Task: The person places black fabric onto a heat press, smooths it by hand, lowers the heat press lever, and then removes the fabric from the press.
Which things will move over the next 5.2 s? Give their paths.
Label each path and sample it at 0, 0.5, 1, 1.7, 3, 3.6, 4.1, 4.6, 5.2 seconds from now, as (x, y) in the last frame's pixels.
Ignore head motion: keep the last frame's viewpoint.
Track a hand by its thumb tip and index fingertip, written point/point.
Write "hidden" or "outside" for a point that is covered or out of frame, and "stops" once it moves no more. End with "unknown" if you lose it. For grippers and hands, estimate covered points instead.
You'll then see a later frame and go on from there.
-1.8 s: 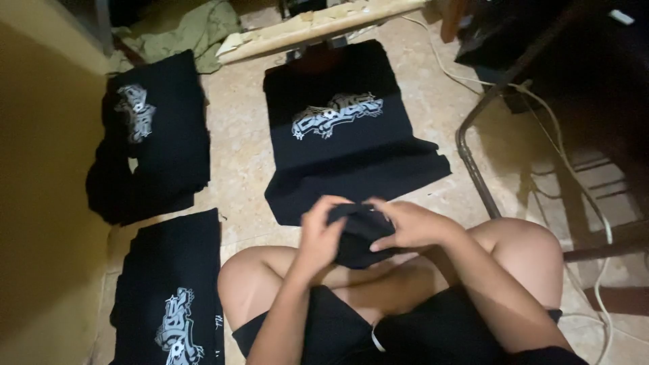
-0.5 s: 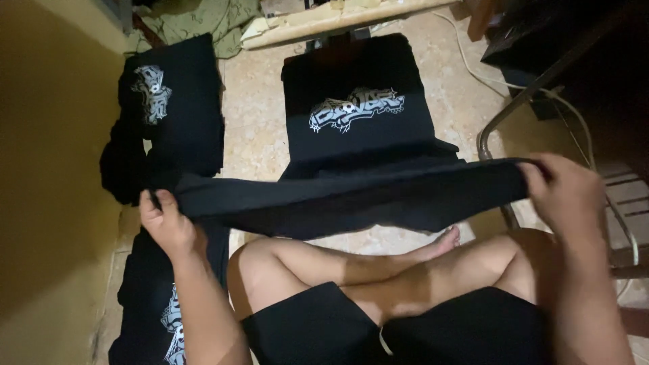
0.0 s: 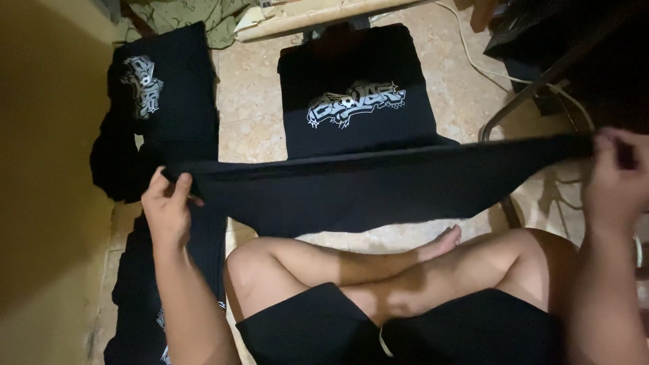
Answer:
plain black fabric piece: (365, 190) (359, 172) (354, 98) (355, 108) (359, 120) (356, 103) stops
left hand: (186, 173)/(190, 184) (207, 172)/(209, 199) (213, 79)/(215, 89) (291, 88)/(286, 87) (288, 155)/(289, 152) (340, 129)/(332, 108) (320, 140)/(309, 124) stops
right hand: (605, 138)/(605, 133) (559, 121)/(542, 142) (533, 19)/(531, 26) (407, 63)/(408, 58) (425, 124)/(438, 118) (358, 118)/(362, 94) (370, 111)/(384, 93) (326, 98)/(336, 85) (385, 116)/(397, 104)

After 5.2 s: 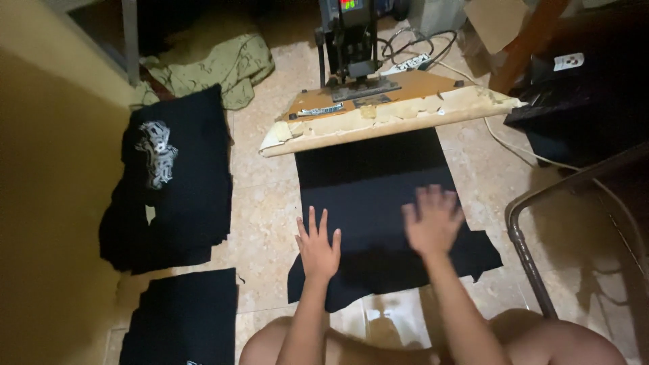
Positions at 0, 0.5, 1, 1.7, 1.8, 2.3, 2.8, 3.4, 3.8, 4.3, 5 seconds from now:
orange heat press lid with lever: (377, 103) (377, 103) (377, 103) (377, 103) (371, 123) (377, 137) (368, 174) (368, 161) (369, 166) (370, 157) (370, 157)
left hand: (337, 231)/(325, 211) (338, 231)/(325, 212) (327, 235)/(312, 216) outside outside outside (376, 197)/(348, 184) (365, 213)/(366, 221) stops
right hand: (407, 205)/(420, 191) (392, 212)/(407, 191) (388, 228)/(393, 207) outside outside outside (380, 290)/(374, 238) (385, 254)/(389, 247) (383, 255)/(386, 250) (382, 256)/(384, 242) (382, 258)/(380, 240)

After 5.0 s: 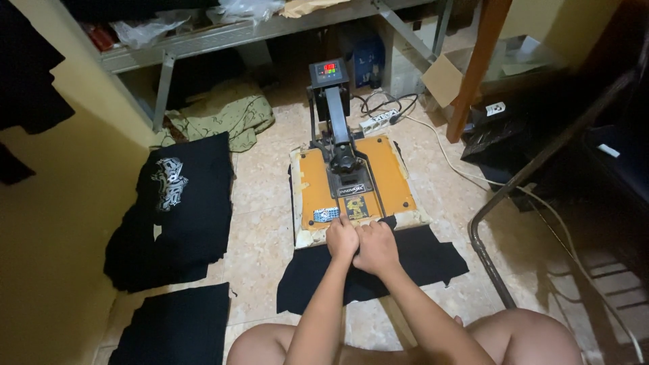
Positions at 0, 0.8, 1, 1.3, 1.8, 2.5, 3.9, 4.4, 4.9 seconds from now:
left hand: (341, 214)/(346, 225) (343, 217)/(346, 223) (343, 219)/(345, 224) (343, 221)/(345, 225) (347, 228)/(345, 226) (345, 227)/(344, 226) (352, 236)/(352, 241) (349, 240)/(343, 236) (352, 233)/(347, 237)
right hand: (359, 252)/(358, 237) (362, 251)/(359, 235) (363, 253)/(359, 236) (362, 255)/(359, 238) (361, 264)/(359, 237) (365, 268)/(360, 238) (360, 264)/(357, 237) (357, 258)/(362, 238) (362, 272)/(366, 250)

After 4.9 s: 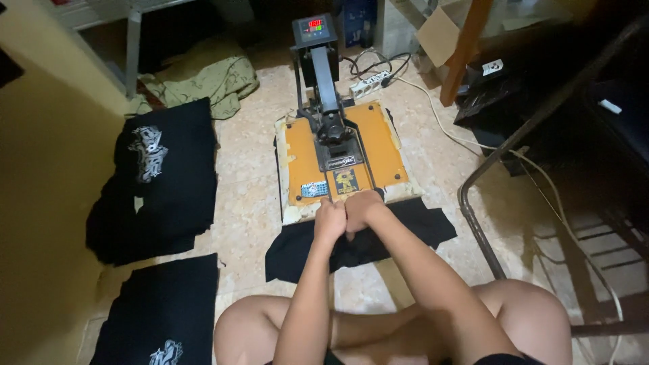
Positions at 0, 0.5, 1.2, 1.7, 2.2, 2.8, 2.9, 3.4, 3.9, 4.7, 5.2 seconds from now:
right hand: (348, 240)/(352, 218) (344, 230)/(352, 215) (343, 220)/(351, 218) stops

